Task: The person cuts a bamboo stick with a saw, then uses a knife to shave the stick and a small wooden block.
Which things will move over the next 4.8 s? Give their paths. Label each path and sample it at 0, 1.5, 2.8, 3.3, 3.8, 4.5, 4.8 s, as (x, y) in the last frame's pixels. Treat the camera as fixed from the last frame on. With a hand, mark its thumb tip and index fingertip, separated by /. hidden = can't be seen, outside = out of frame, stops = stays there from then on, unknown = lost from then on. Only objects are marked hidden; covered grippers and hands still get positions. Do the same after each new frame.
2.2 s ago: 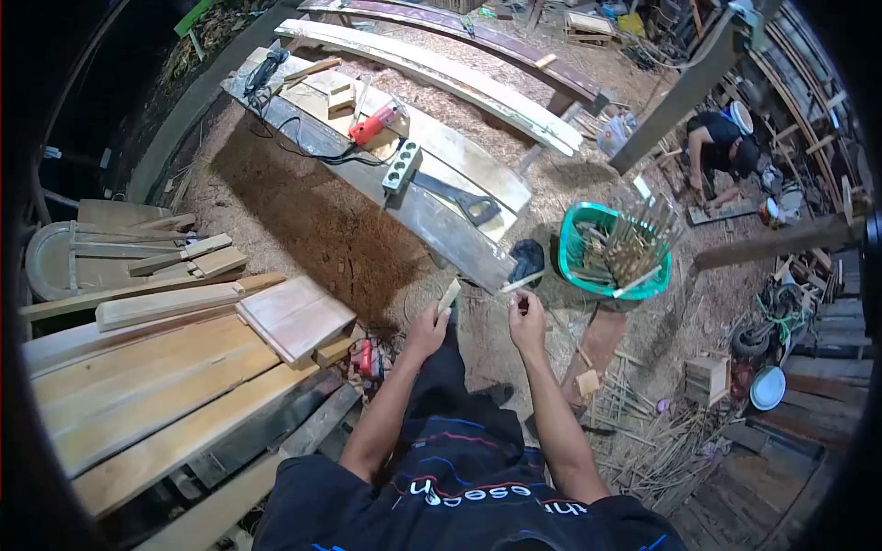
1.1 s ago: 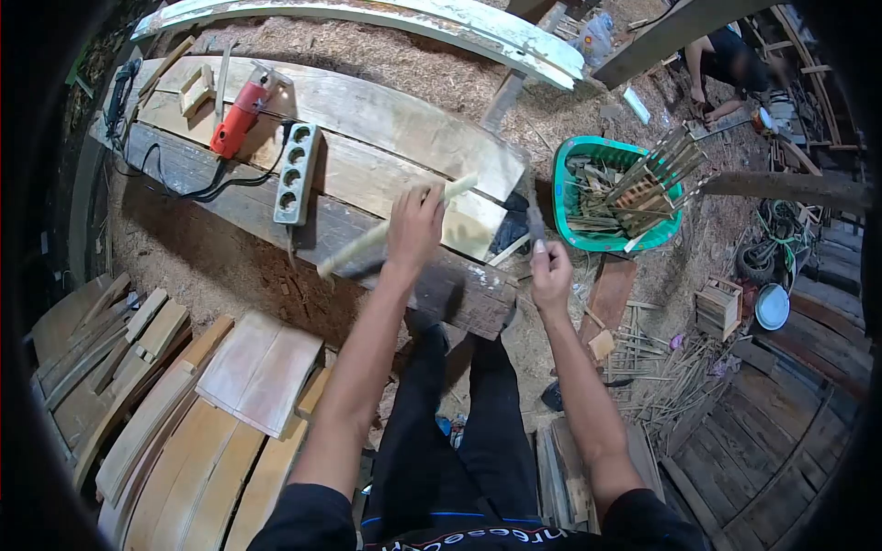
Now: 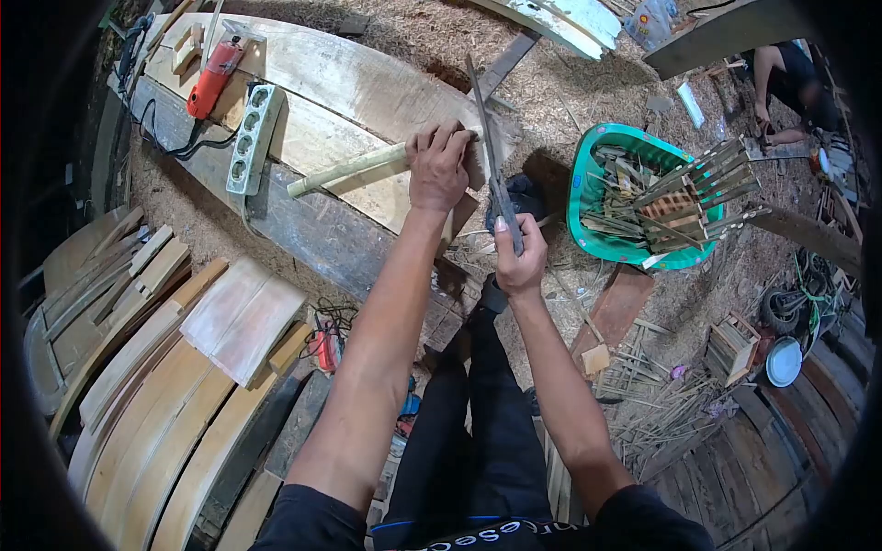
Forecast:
hand saw with dark handle: (493, 161) (473, 158) (470, 153) (470, 152) (473, 170) (467, 158) (469, 168)
right hand: (499, 222)/(502, 232) (498, 235)/(498, 248) (493, 229)/(494, 242) (496, 231)/(500, 249) (498, 249)/(499, 263) (498, 236)/(498, 250) (495, 248)/(494, 262)

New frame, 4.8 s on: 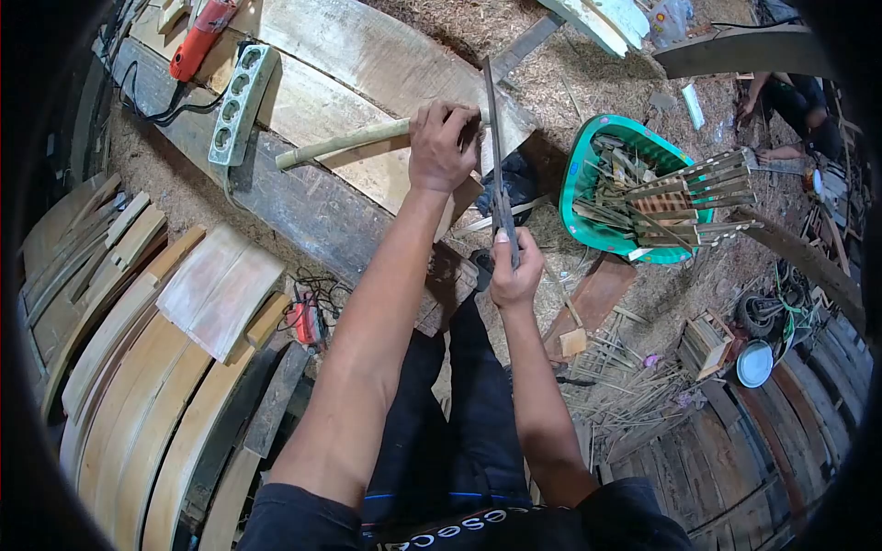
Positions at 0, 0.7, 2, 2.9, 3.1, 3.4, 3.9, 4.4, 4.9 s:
hand saw with dark handle: (496, 161) (493, 134) (496, 143) (494, 147) (495, 142) (498, 160) (494, 118) (498, 168) (494, 133)
right hand: (499, 238)/(496, 251) (499, 204)/(495, 220) (502, 211)/(498, 224) (500, 219)/(498, 237) (501, 211)/(499, 226) (509, 231)/(504, 248) (501, 185)/(504, 209) (503, 239)/(501, 255) (505, 201)/(503, 218)

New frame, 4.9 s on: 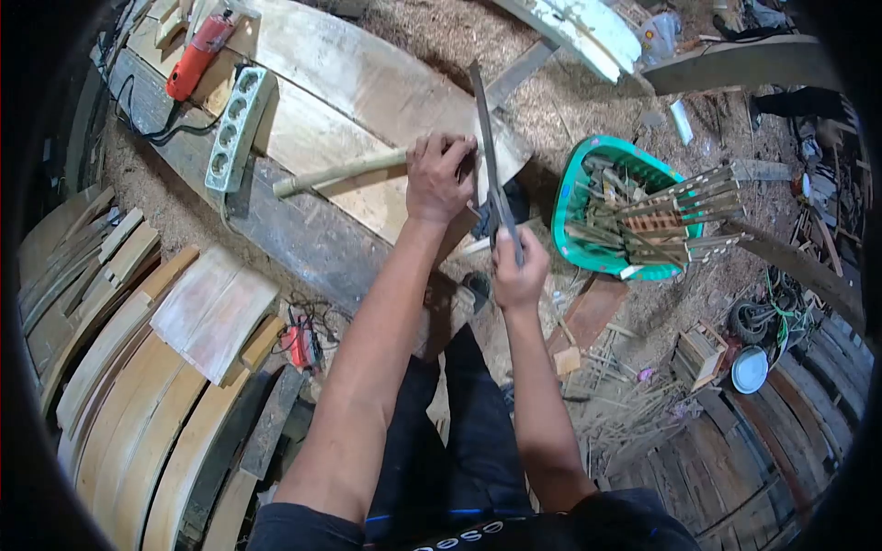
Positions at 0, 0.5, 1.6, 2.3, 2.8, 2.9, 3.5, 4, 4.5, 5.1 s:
bamboo stick: (376, 161) (377, 161) (376, 164) (378, 167) (378, 166) (378, 173) (375, 150) (375, 156) (390, 160) (406, 140)
hand saw with dark handle: (491, 164) (489, 166) (492, 179) (490, 171) (494, 218) (491, 177) (496, 222) (490, 199) (554, 200) (522, 155)
left hand: (470, 162)/(474, 142) (471, 162)/(473, 144) (474, 163)/(474, 151) (471, 162)/(473, 151) (467, 159)/(472, 146) (469, 165)/(475, 151) (470, 159)/(473, 146) (469, 145)/(467, 133) (479, 154)/(478, 146) (480, 101)/(473, 83)
right hand: (502, 231)/(500, 248) (497, 241)/(494, 254) (499, 243)/(496, 262) (498, 233)/(494, 250) (500, 272)/(498, 287) (502, 243)/(500, 258) (500, 280)/(496, 295) (494, 270)/(494, 284) (534, 287)/(534, 295) (520, 218)/(520, 234)

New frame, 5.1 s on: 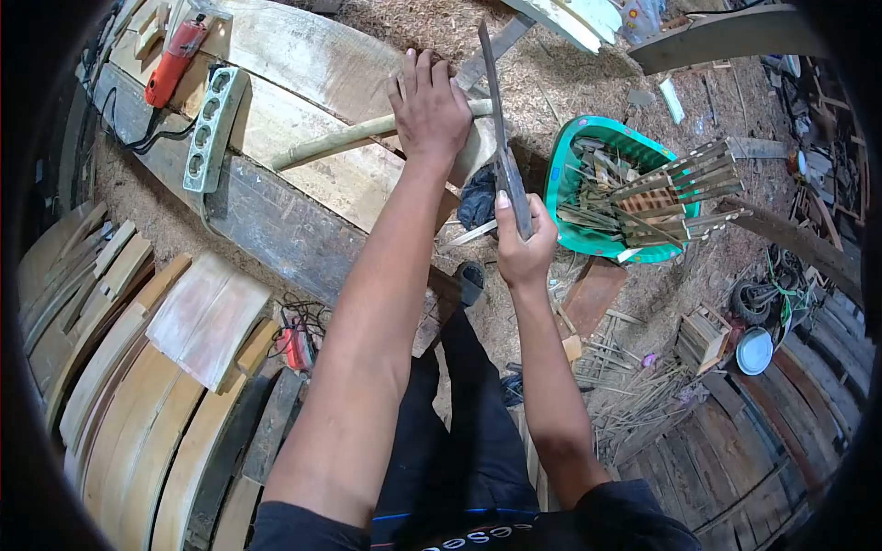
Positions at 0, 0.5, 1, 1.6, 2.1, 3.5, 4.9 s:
hand saw with dark handle: (499, 129) (496, 147) (494, 108) (501, 181) (492, 104) (493, 117) (492, 110)
right hand: (500, 196)/(502, 214) (497, 217)/(504, 234) (501, 176)/(509, 195) (505, 250)/(509, 268) (497, 176)/(498, 186) (498, 189)/(502, 206) (503, 179)/(509, 199)

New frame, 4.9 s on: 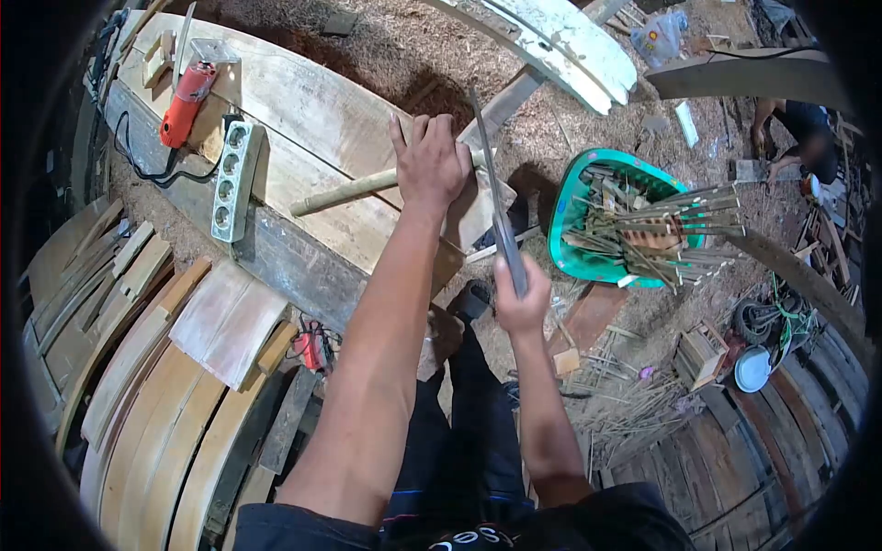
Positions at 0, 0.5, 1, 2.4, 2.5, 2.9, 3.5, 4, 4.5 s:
hand saw with dark handle: (495, 190) (489, 160) (492, 177) (544, 166) (510, 177) (497, 205) (487, 166) (487, 171) (497, 209)
left hand: (460, 145)/(450, 125) (458, 143)/(448, 123) (462, 148)/(459, 141) (464, 163)/(459, 150) stops
right hand: (500, 260)/(504, 276) (493, 232)/(496, 249) (494, 247)/(496, 265) (545, 267)/(540, 284) (526, 257)/(528, 277) (511, 278)/(519, 301) (504, 235)/(504, 251) (503, 245)/(506, 261) (512, 284)/(512, 297)

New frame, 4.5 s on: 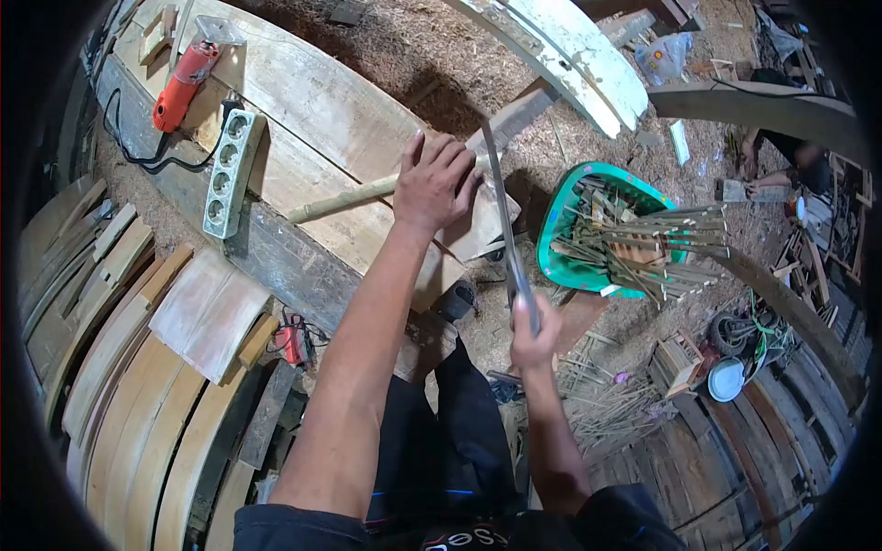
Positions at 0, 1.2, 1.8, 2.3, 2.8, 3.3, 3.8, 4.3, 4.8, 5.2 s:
hand saw with dark handle: (504, 225) (509, 186) (500, 177) (504, 222) (503, 188) (509, 193) (504, 193) (502, 178) (513, 180) (513, 188)
right hand: (516, 299)/(513, 310) (520, 258)/(514, 280) (507, 250)/(503, 267) (514, 288)/(509, 302) (514, 249)/(511, 265) (532, 243)/(527, 269) (509, 258)/(508, 271) (510, 240)/(509, 256) (553, 224)/(546, 248) (545, 232)/(535, 258)

